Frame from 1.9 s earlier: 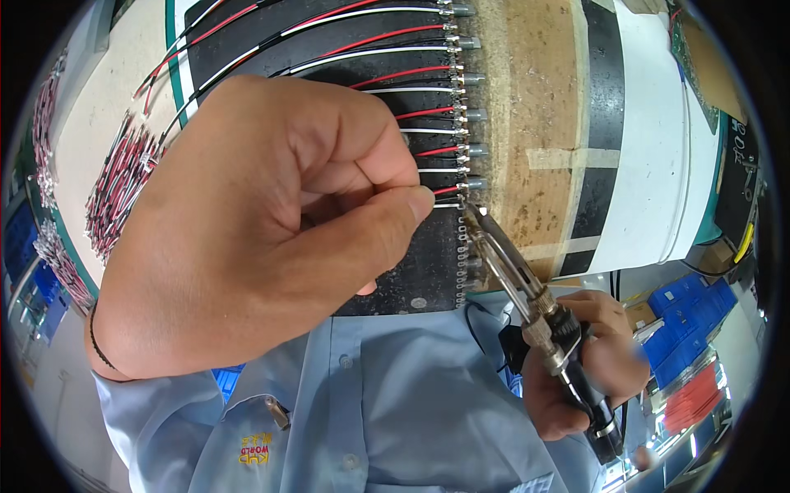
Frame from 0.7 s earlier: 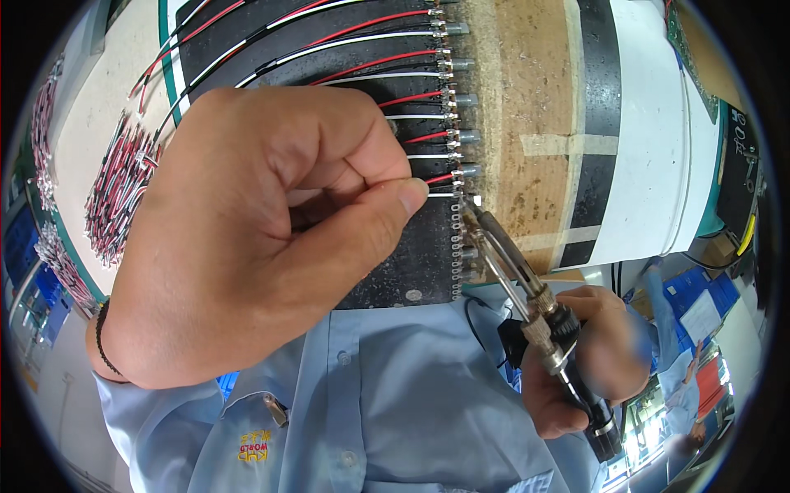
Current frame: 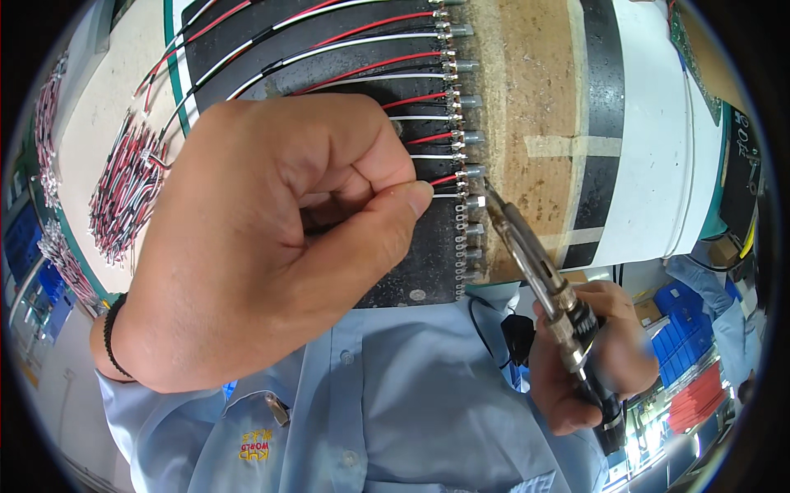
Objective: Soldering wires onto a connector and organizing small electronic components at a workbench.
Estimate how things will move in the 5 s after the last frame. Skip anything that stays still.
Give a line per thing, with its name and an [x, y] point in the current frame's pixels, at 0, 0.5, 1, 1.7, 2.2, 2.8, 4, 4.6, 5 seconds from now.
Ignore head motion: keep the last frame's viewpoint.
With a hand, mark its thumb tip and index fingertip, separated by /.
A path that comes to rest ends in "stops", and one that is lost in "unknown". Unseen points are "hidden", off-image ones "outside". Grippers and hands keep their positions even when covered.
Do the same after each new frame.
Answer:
black soldering iron with solder feeder: [565, 323] [650, 226] [651, 225] [654, 219] [657, 307] [640, 323] [560, 358] [535, 355] [558, 348]
red and white wire pair: [439, 189] [438, 152] [309, 180] stops
red and white wire pair: hidden hidden hidden [85, 185] [91, 178] [97, 171] [411, 395] [410, 374] [421, 358]
left hand: [399, 205]/[379, 217] [411, 191]/[385, 185] [127, 187]/[122, 174] [85, 189]/[87, 177] [92, 167]/[91, 155] [95, 181]/[99, 170] [386, 402]/[391, 380] [385, 382]/[383, 359] [404, 372]/[401, 346]
right hand: [562, 441]/[612, 341] [619, 326]/[686, 177] [628, 259]/[675, 169] [645, 260]/[673, 181] [618, 361]/[682, 262] [602, 396]/[668, 298] [450, 376]/[525, 381] [426, 371]/[520, 368] [439, 369]/[536, 349]

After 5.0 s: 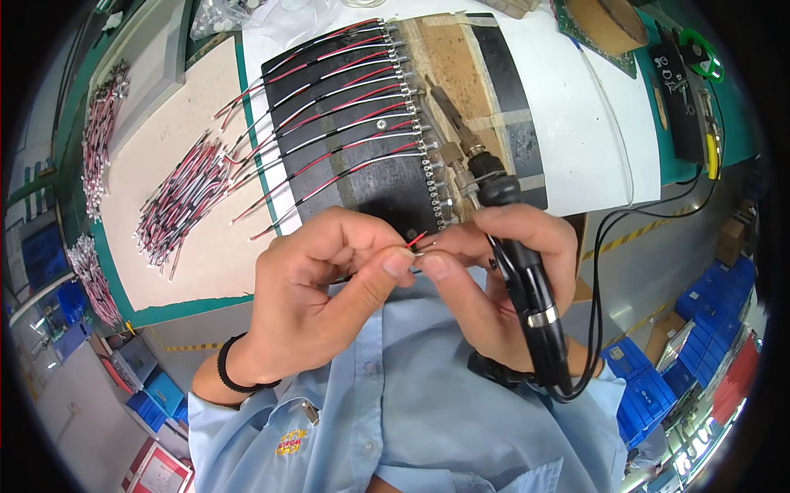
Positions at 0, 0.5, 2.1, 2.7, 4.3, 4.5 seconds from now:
black soldering iron with solder feeder: [504, 216] [565, 192] [517, 255] [512, 248] [515, 259] [523, 258]
red and white wire pair: [411, 245] [424, 181] [424, 202] [431, 204] stops
left hand: [401, 262]/[398, 249] [409, 171]/[397, 179] [406, 182]/[389, 191] stops
right hand: [429, 267]/[480, 207] [509, 262]/[559, 189] [535, 362]/[548, 250] [531, 348]/[539, 242] [537, 365]/[541, 256] [536, 362]/[545, 256]

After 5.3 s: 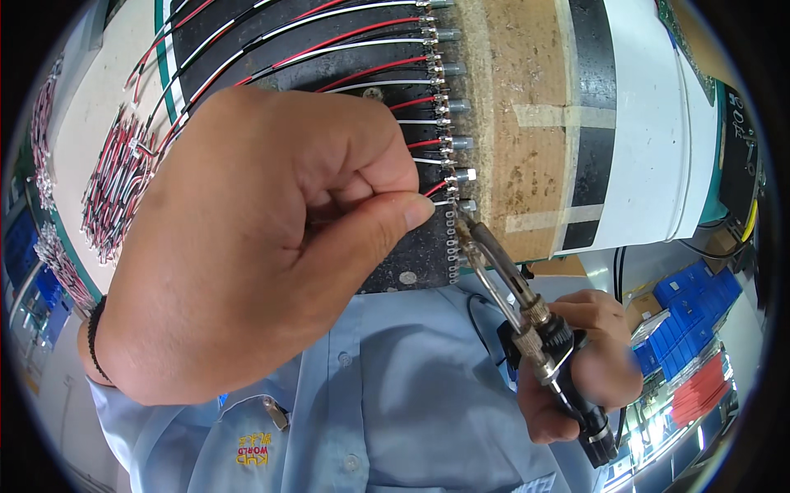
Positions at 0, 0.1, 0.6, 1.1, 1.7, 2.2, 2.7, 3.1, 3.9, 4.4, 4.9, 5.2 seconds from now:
black soldering iron with solder feeder: [543, 338] [541, 333] [537, 333] [553, 337] [660, 215] [654, 201] [655, 200] [623, 406] [549, 294] [538, 324] [551, 333] [595, 296]
red and white wire pair: [436, 196] [436, 196] [433, 196] [434, 197] [433, 162] [290, 166] stops
red and white wire pair: hidden hidden hidden hidden hidden [140, 212] [116, 208] [136, 281] [415, 348] [413, 346] [420, 344] [419, 238]
left hand: [403, 210]/[388, 223] [400, 212]/[385, 226] [398, 212]/[385, 223] [397, 214]/[384, 227] [407, 189]/[381, 183] [141, 222]/[124, 209] [116, 214]/[110, 207] [131, 294]/[127, 289] [390, 365]/[395, 345] [388, 358]/[388, 338] [398, 354]/[389, 339] [397, 256]/[381, 260]
right hand: [524, 452]/[584, 364] [520, 445]/[578, 360] [523, 445]/[575, 357] [550, 449]/[597, 353] [635, 273]/[688, 150] [645, 229]/[671, 150] [651, 229]/[673, 161] [545, 425]/[666, 293] [453, 329]/[533, 301] [438, 349]/[515, 324] [436, 357]/[534, 320] [495, 349]/[609, 284]

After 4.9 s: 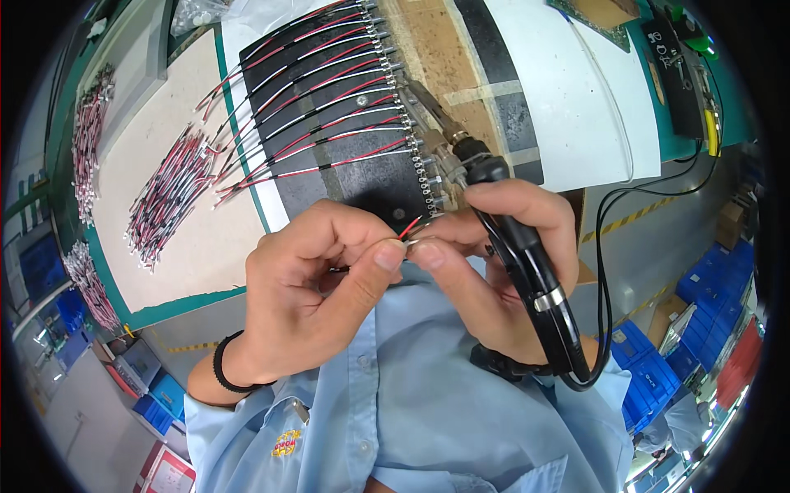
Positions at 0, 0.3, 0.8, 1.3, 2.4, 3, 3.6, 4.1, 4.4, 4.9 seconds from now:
black soldering iron with solder feeder: [496, 203] [526, 179] [531, 260] [508, 244] [529, 243] [513, 247] [526, 248] [525, 257] [513, 259] [511, 258]
red and white wire pair: [406, 237] [402, 186] [412, 188] [414, 193] [419, 193] [421, 188] [420, 189] stops
left hand: [394, 254]/[387, 248] [387, 193]/[379, 205] [396, 178]/[384, 190] [391, 188]/[377, 198] [387, 187]/[378, 197] [394, 181]/[383, 193] [394, 182]/[386, 192] [395, 188]/[381, 197] [395, 192]/[384, 200] [397, 189]/[386, 193]
right hand: [423, 254]/[471, 184] [470, 247]/[533, 169] [544, 370]/[564, 256] [521, 350]/[535, 237] [556, 344]/[563, 233] [531, 349]/[541, 242] [554, 346]/[555, 240] [548, 364]/[557, 251] [534, 368]/[543, 252] [529, 368]/[540, 250]

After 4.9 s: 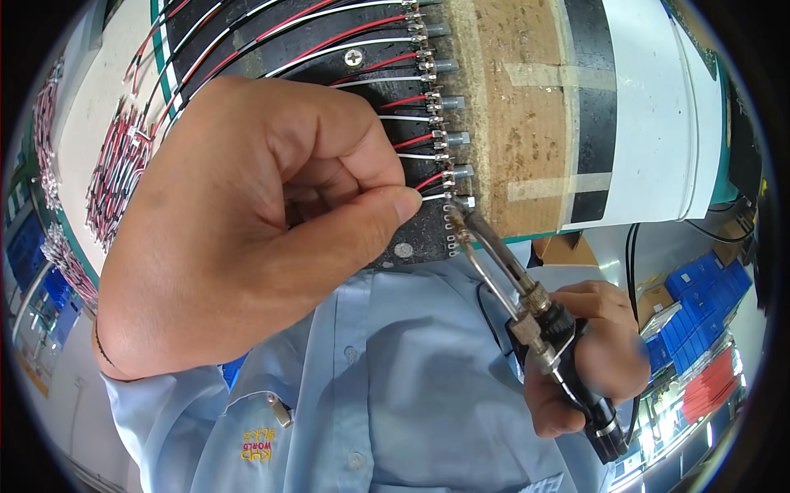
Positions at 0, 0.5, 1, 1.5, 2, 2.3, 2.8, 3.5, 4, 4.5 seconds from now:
black soldering iron with solder feeder: [543, 328] [548, 328] [591, 273] [629, 199] [634, 194] [640, 184] [642, 190] [541, 336] [593, 296] [575, 322]
red and white wire pair: [428, 190] [431, 192] [426, 185] [399, 154] [308, 187] stops
red and white wire pair: hidden hidden hidden hidden [130, 219] [135, 217] [97, 199] [323, 370] [446, 344] [414, 365]
left hand: [404, 208]/[387, 213] [392, 203]/[378, 214] [395, 206]/[375, 215] [355, 203]/[325, 187] [129, 197]/[118, 195] [144, 216]/[131, 210] [96, 210]/[94, 196] [321, 348]/[311, 334] [426, 359]/[420, 357] [431, 358]/[420, 346]
right hand: [525, 453]/[584, 346] [536, 452]/[590, 348] [591, 433]/[657, 301] [562, 224]/[653, 116] [613, 217]/[656, 136] [629, 238]/[657, 150] [634, 243]/[672, 146] [433, 345]/[504, 365] [455, 352]/[547, 338] [455, 342]/[544, 344]

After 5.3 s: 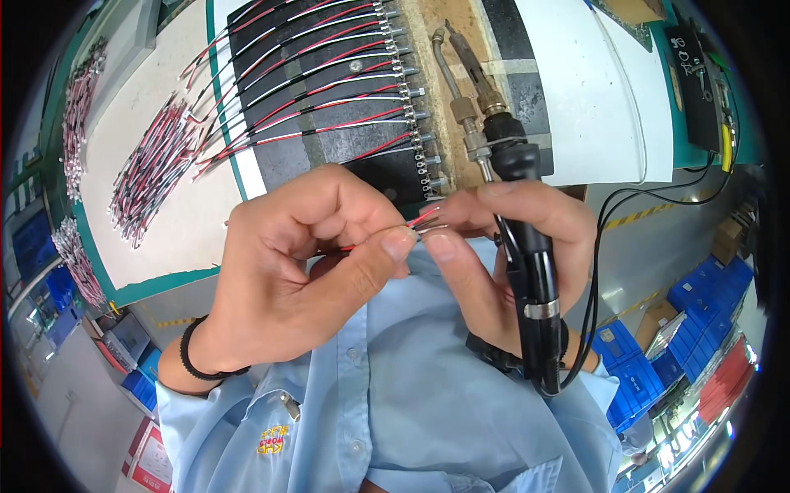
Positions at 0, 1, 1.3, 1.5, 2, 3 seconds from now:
black soldering iron with solder feeder: [516, 191] [515, 266] [510, 263] [516, 263] [525, 269] [527, 271]
red and white wire pair: [411, 228] [409, 173] stops
left hand: [398, 242]/[388, 238] [394, 181]/[380, 190] [395, 181]/[379, 189] [395, 181]/[379, 190] [397, 181]/[380, 191] [391, 184]/[378, 193]
right hand: [430, 242]/[475, 188] [523, 384]/[554, 268] [518, 377]/[543, 262] [521, 379]/[549, 264] [535, 390]/[559, 276] [537, 390]/[564, 279]

